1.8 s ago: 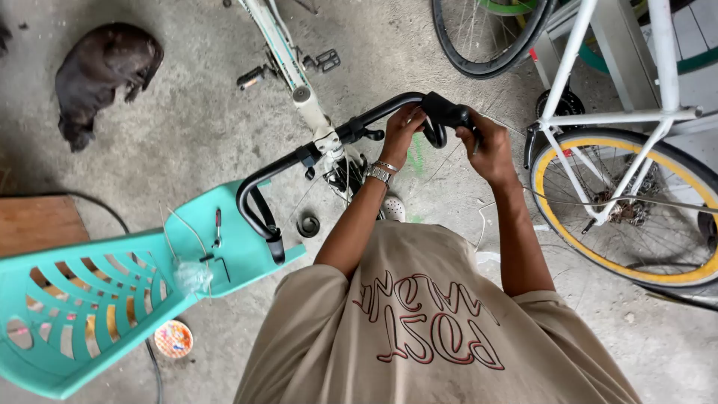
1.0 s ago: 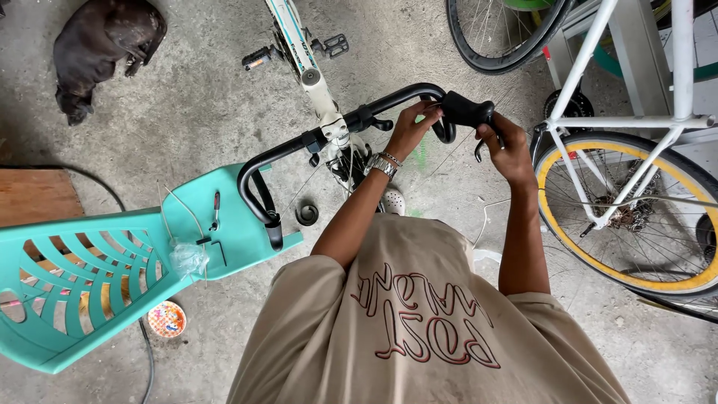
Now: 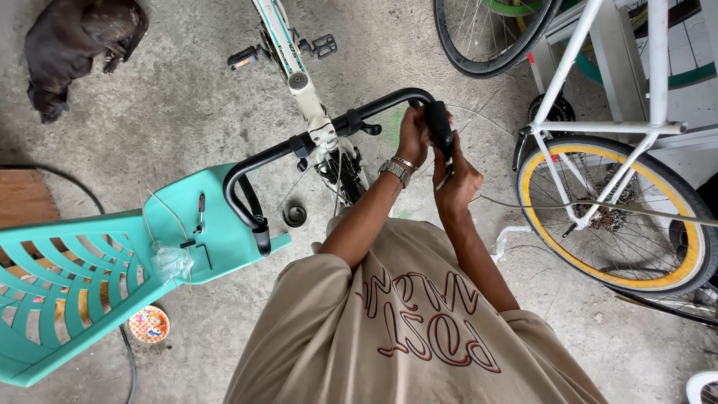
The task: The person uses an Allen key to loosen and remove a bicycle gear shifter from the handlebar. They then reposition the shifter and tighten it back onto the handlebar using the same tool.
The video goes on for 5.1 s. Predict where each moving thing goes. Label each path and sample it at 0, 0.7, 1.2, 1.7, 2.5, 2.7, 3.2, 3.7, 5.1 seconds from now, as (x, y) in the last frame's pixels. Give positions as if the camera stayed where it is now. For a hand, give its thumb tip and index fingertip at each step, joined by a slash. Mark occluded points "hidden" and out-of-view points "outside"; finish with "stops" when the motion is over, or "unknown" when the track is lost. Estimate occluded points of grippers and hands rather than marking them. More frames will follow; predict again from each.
silver Allen key: (444, 180) (456, 182) (462, 177) (460, 184) (473, 192) (468, 182) (475, 173) (462, 171) (466, 171)
left hand: (427, 108)/(440, 105) (422, 94)/(450, 115) (439, 170)/(419, 115) (454, 167)/(439, 92) (449, 157)/(448, 106) stops
right hand: (438, 148)/(454, 132) (436, 157)/(452, 131) (446, 164)/(445, 145) (449, 168)/(443, 149) (488, 198)/(479, 187) (493, 191)/(483, 180) (479, 186)/(482, 186) (458, 185)/(467, 187) (460, 186)/(468, 190)

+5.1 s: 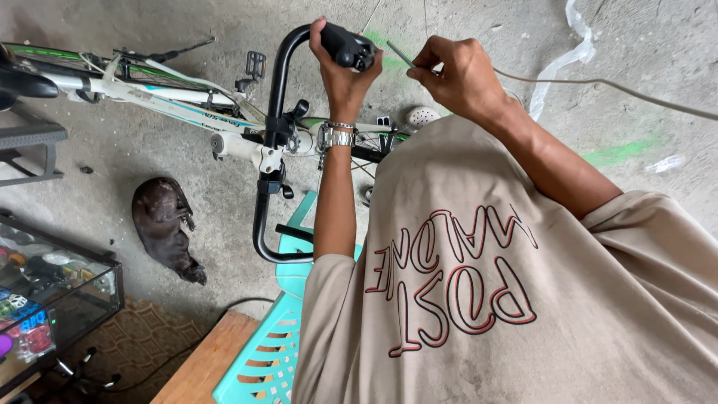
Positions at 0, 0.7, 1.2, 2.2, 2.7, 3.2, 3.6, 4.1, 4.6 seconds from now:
black gear shifter with brake lever: (347, 47) (348, 47) (347, 45) (349, 47) (346, 45) (336, 47) (331, 46) (323, 47) (323, 45)
silver Allen key: (401, 54) (390, 78) (378, 107) (388, 93) (370, 74) (364, 75) stops
left hand: (382, 57)/(325, 23) (382, 54)/(326, 24) (378, 56)/(327, 21) (385, 55)/(329, 23) (383, 52)/(326, 22) (358, 50)/(321, 25) (362, 59)/(318, 30) (355, 67)/(309, 36) (358, 67)/(310, 35)
right hand: (410, 72)/(422, 66) (396, 98)/(406, 90) (389, 121)/(399, 113) (397, 111)/(410, 101) (378, 93)/(393, 79) (366, 87)/(382, 81) (367, 83)/(379, 80) (359, 81)/(371, 78) (357, 83)/(369, 77)

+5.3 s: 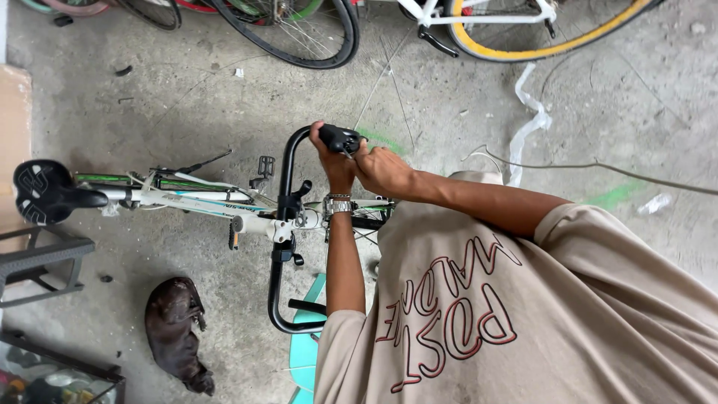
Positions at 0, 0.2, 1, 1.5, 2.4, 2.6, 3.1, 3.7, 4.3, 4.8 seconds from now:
silver Allen key: (349, 156) (348, 154) (336, 174) (346, 154) (357, 130) (347, 129) (348, 152) (348, 151) (349, 151) (355, 122)
right hand: (349, 165)/(358, 144) (345, 161)/(355, 179) (337, 157)/(330, 172) (341, 165)/(356, 176) (351, 152)/(345, 112) (346, 151)/(337, 106) (359, 160)/(344, 166) (366, 158)/(362, 156) (347, 160)/(351, 154) (347, 147)/(353, 135)

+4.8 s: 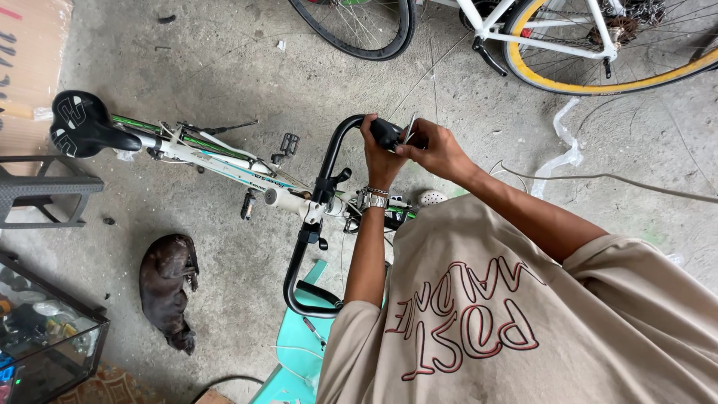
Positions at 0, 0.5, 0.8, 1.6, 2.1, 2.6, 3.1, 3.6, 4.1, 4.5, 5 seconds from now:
silver Allen key: (409, 129) (417, 132) (401, 153) (397, 174) (386, 179) (410, 132) (426, 144) (406, 151) (391, 173) (425, 131) (405, 150)
right hand: (397, 152)/(404, 141) (401, 151)/(426, 123) (401, 158)/(418, 172) (392, 163)/(405, 166) (394, 174)/(391, 162) (395, 151)/(397, 129) (409, 153)/(425, 147) (398, 160)/(402, 145) (399, 165)/(400, 162) (405, 146)/(425, 115) (406, 157)/(414, 159)

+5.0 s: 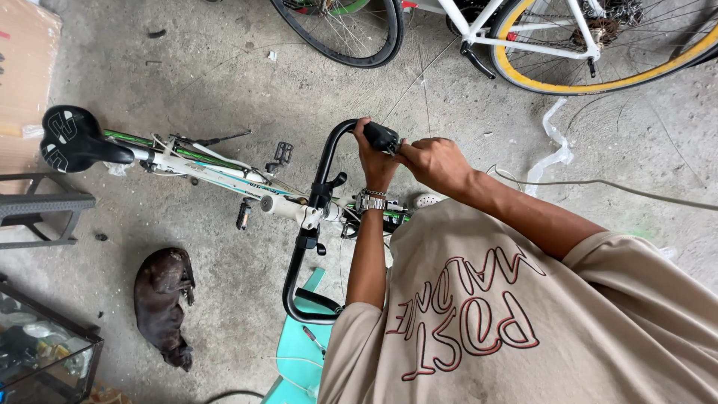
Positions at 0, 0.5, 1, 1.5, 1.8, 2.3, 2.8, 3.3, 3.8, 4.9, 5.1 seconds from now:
silver Allen key: (398, 149) (400, 151) (401, 152) (399, 146) (398, 166) (399, 146) (400, 148) (375, 170) (404, 149) (401, 154) (405, 150)
right hand: (400, 156)/(408, 158) (402, 157)/(409, 163) (403, 156)/(411, 163) (395, 153)/(399, 162) (398, 154)/(401, 153) (408, 150)/(417, 147) (409, 146)/(420, 165) (391, 170)/(381, 173) (412, 156)/(416, 137) (406, 170)/(401, 172) (416, 156)/(422, 140)

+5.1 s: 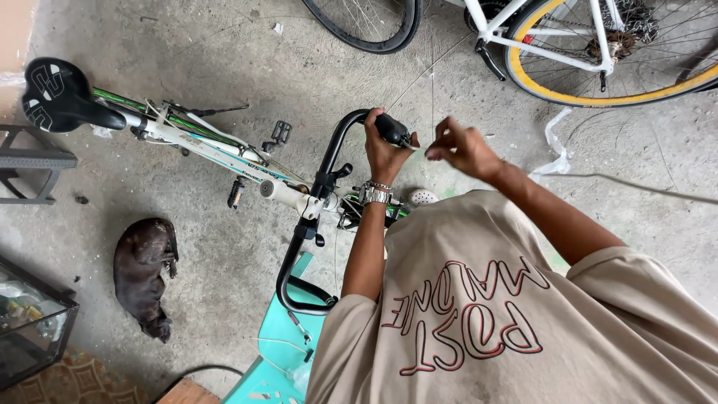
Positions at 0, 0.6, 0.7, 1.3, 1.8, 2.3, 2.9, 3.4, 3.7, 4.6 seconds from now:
silver Allen key: (416, 148) (406, 150) (404, 151) (416, 145) (414, 143) (407, 142) (410, 123) (424, 127) hidden hidden
right hand: (427, 155)/(436, 140) (394, 150)/(382, 150) (395, 180)/(390, 170) (437, 146)/(423, 153) (439, 158)/(423, 154) (414, 161)/(412, 157) (395, 139)/(403, 121) (406, 142)/(436, 115) (409, 134)/(417, 132) (403, 132)/(408, 138)

